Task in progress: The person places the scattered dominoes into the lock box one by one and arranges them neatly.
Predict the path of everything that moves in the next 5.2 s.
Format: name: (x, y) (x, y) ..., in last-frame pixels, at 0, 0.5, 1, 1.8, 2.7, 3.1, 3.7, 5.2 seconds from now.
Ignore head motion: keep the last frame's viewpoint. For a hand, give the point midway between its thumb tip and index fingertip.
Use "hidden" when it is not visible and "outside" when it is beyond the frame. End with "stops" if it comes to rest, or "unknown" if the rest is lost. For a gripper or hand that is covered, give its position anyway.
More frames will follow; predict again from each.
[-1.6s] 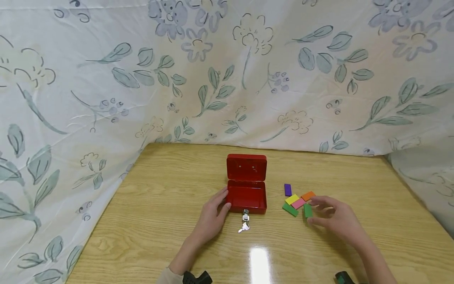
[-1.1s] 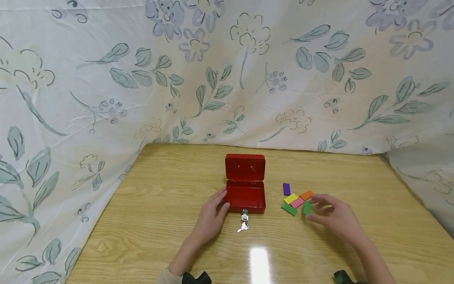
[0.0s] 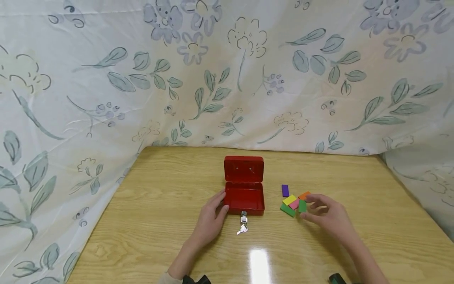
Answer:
green domino: (302, 207) (299, 206) (289, 203) (270, 194) (254, 192) (250, 192) (244, 194) (230, 198)
right hand: (305, 206) (300, 207) (291, 203) (272, 196) (256, 195) (252, 194) (246, 196) (232, 198)

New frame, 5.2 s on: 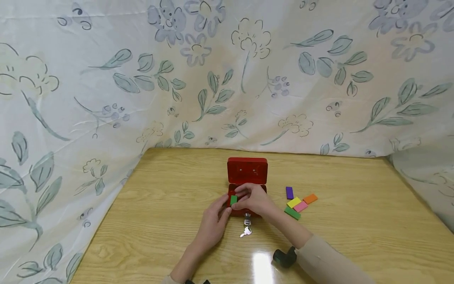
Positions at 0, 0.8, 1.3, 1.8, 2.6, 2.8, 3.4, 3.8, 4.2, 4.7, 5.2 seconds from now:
right hand: (235, 200) (233, 199) (234, 199) (235, 199) (234, 200) (234, 200) (235, 199) (239, 198) (243, 198) (249, 198) (257, 195)

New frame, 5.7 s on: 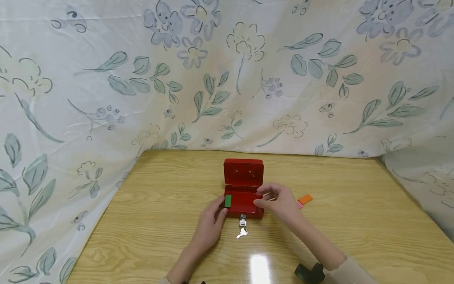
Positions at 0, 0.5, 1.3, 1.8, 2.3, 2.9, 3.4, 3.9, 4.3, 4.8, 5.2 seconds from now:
right hand: (257, 198) (266, 199) (290, 201) (291, 207) (291, 210) (290, 213) (287, 216) (286, 218) (286, 219) (286, 218) (286, 214)

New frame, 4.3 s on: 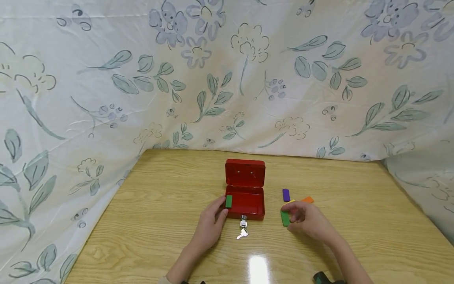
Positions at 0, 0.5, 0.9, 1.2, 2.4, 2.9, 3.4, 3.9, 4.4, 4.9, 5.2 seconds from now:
green domino: (285, 219) (286, 218) (286, 214) (286, 211) (281, 205) (273, 204) (267, 202) (261, 201) (255, 200) (248, 200) (245, 199)
right hand: (287, 220) (287, 219) (287, 215) (287, 211) (282, 207) (275, 206) (268, 204) (261, 203) (256, 202) (250, 202) (246, 201)

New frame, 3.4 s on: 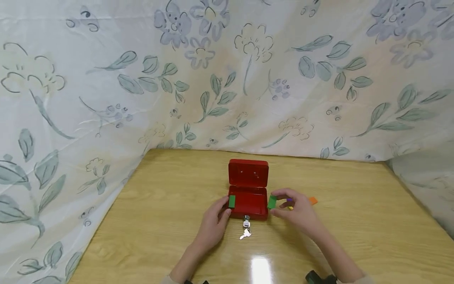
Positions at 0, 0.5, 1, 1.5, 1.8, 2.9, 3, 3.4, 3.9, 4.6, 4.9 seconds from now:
green domino: (272, 203) (265, 202) (260, 201) (253, 201) (250, 200) (242, 200) (242, 200) (239, 201) stops
right hand: (272, 204) (265, 203) (260, 202) (254, 203) (250, 201) (243, 201) (242, 201) (240, 201) stops

